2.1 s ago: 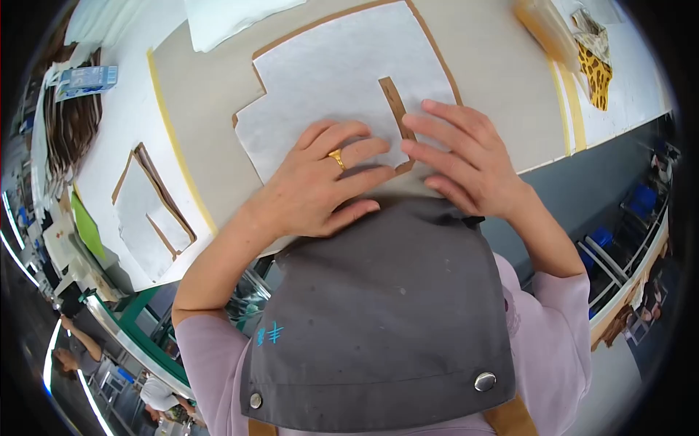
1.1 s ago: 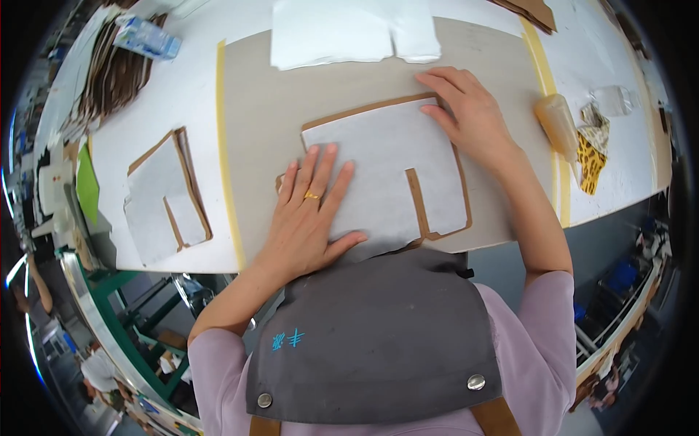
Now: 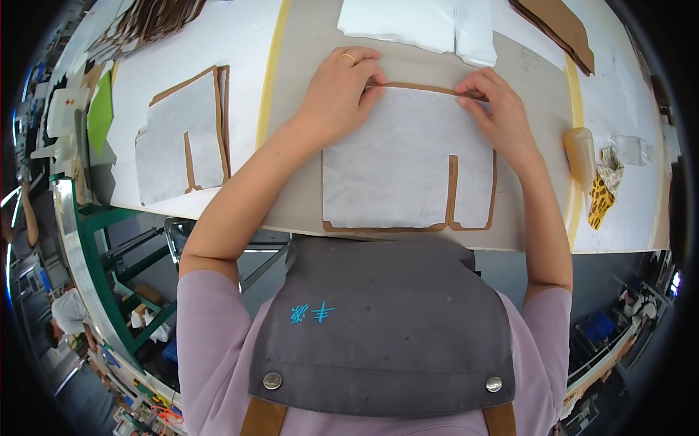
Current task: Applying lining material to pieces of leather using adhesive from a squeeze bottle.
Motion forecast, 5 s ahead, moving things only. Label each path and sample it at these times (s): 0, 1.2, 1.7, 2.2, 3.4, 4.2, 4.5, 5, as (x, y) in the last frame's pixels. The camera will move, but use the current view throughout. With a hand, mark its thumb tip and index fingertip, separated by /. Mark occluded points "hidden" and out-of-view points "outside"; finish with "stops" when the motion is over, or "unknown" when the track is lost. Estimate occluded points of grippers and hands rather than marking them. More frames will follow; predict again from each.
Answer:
brown leather piece with white lining: (410, 158) (183, 137) (180, 147) (178, 140) stops
glue squeeze bottle: (580, 159) (580, 159) (580, 159) (580, 159) (578, 181) (572, 185) (572, 185) (558, 180)
left hand: (373, 87)/(374, 80) (128, 150)/(134, 141) (185, 145)/(166, 119) (186, 140)/(175, 117) (388, 127)/(394, 110) (368, 118)/(366, 112) (368, 118)/(368, 106) (371, 116)/(371, 108)
right hand: (463, 103)/(462, 90) (210, 82)/(228, 61) (217, 186)/(193, 149) (246, 230)/(223, 207) (579, 199)/(581, 179) (572, 195)/(580, 184) (571, 192)/(578, 184) (558, 185)/(567, 177)

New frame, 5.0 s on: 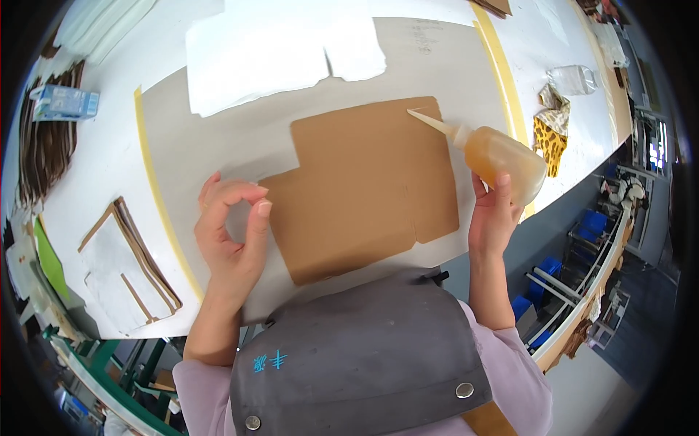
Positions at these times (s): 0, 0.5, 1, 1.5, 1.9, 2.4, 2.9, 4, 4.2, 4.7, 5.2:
glue squeeze bottle: (500, 162) (415, 144) (420, 165) (380, 182) (480, 132) (513, 69) (523, 142) (507, 167) (520, 174) (502, 165) (492, 245)
left hand: (265, 201)/(260, 195) (268, 200)/(264, 197) (236, 186)/(240, 181) (222, 175)/(227, 167) (227, 237)/(211, 217) (254, 286)/(232, 268) (252, 287)/(229, 267) (258, 289)/(232, 268) (259, 290)/(235, 269) (262, 292)/(237, 272) (267, 293)/(244, 272)
right hand: (501, 170)/(510, 150) (422, 159)/(439, 123) (425, 181)/(436, 137) (403, 197)/(406, 144) (506, 144)/(482, 110) (522, 65)/(505, 54) (529, 142)/(518, 118) (511, 179)/(508, 141) (523, 188)/(516, 154) (505, 174)/(507, 145) (490, 261)/(501, 214)

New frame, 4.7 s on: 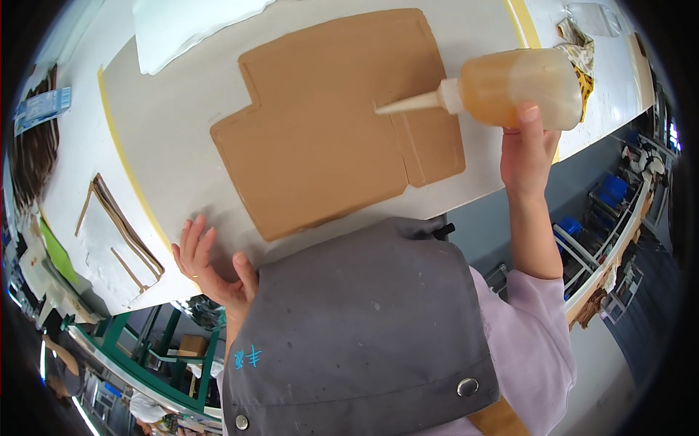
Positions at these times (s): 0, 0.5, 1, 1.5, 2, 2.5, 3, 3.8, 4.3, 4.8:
white lining sheet: (191, 22) (191, 22) (191, 22) (191, 22) outside outside outside outside outside outside
glue squeeze bottle: (516, 89) (508, 192) (495, 81) (523, 56) (540, 41) stops
left hand: (238, 248)/(208, 229) (240, 249)/(214, 229) (227, 248)/(210, 234) (179, 121)/(167, 99) outside unknown
right hand: (521, 100)/(521, 69) (504, 213)/(519, 156) (541, 121)/(495, 53) outside outside unknown

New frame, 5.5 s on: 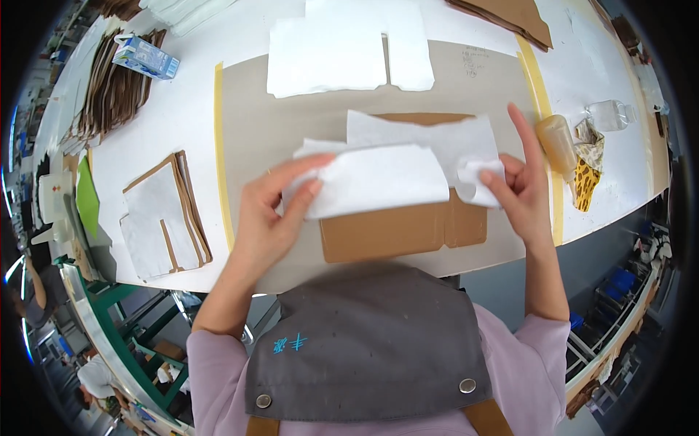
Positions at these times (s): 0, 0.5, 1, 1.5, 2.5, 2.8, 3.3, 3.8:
white lining sheet: (402, 161) (404, 195) (395, 136) (400, 163) (403, 170) stops
left hand: (313, 180)/(319, 148) (325, 225)/(330, 203) (314, 180)/(335, 161) (334, 193)/(345, 172) (337, 198)/(347, 179) (333, 197)/(340, 176) (338, 203)/(342, 177) (323, 201)/(330, 178)
right hand: (482, 171)/(492, 120) (494, 214)/(489, 190) (489, 165)/(489, 121) (482, 179)/(475, 136) (483, 176)/(473, 147) (477, 171)/(469, 148) stops

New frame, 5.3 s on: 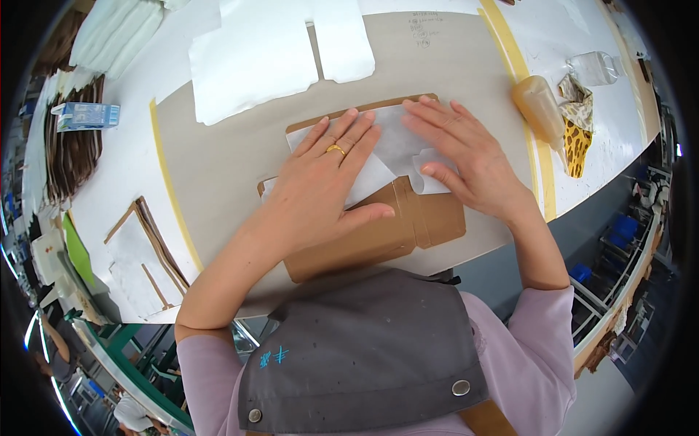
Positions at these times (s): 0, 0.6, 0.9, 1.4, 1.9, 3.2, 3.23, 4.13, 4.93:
white lining sheet: (366, 163) (357, 154) (358, 151) (358, 152) (381, 162) (377, 162) (378, 163) (343, 163) (351, 190)
left hand: (384, 210)/(375, 128) (422, 206)/(424, 122) (431, 190)/(432, 112) (417, 183)/(424, 110) (397, 232)/(367, 129) (397, 169)/(412, 121) (398, 169)/(411, 121) (309, 259)/(263, 173) (288, 271)/(317, 259)
right hand: (426, 162)/(414, 119) (441, 171)/(440, 132) (442, 172)/(443, 141) (446, 181)/(449, 173) (454, 220)/(456, 219) (440, 241)/(433, 233) (440, 244)/(432, 234) (366, 191)/(341, 160) (409, 243)/(393, 237)

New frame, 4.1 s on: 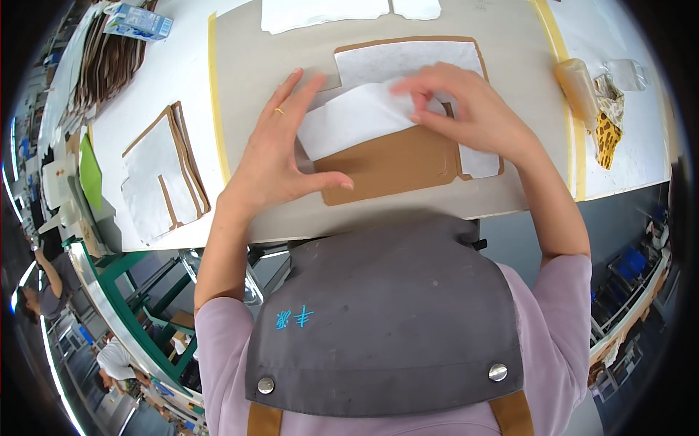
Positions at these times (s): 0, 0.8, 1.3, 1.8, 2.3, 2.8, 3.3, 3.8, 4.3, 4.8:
brown leather piece: (404, 140) (404, 140) (404, 140) (404, 140) (404, 140) (404, 140) (404, 140) (404, 140) (415, 119) (178, 177)
white lining sheet: (395, 100) (401, 124) (402, 124) (402, 124) (402, 124) (402, 124) (402, 124) (402, 124) (421, 115) (182, 174)
left hand: (351, 180)/(323, 80) (324, 193)/(359, 182) (325, 201)/(356, 187) (380, 176)/(404, 142) (423, 158)/(422, 69) (359, 138)/(292, 65) (331, 248)/(344, 193) (358, 90)/(343, 52) (376, 75)/(346, 68) (129, 191)/(122, 181)
right hand: (420, 121)/(400, 86) (453, 184)/(439, 174) (445, 206)/(436, 187) (434, 241)/(425, 220) (449, 181)/(457, 110) (416, 147)/(406, 69) (369, 109)/(344, 61) (450, 69)/(451, 27) (490, 83)/(484, 60) (196, 119)/(199, 112)

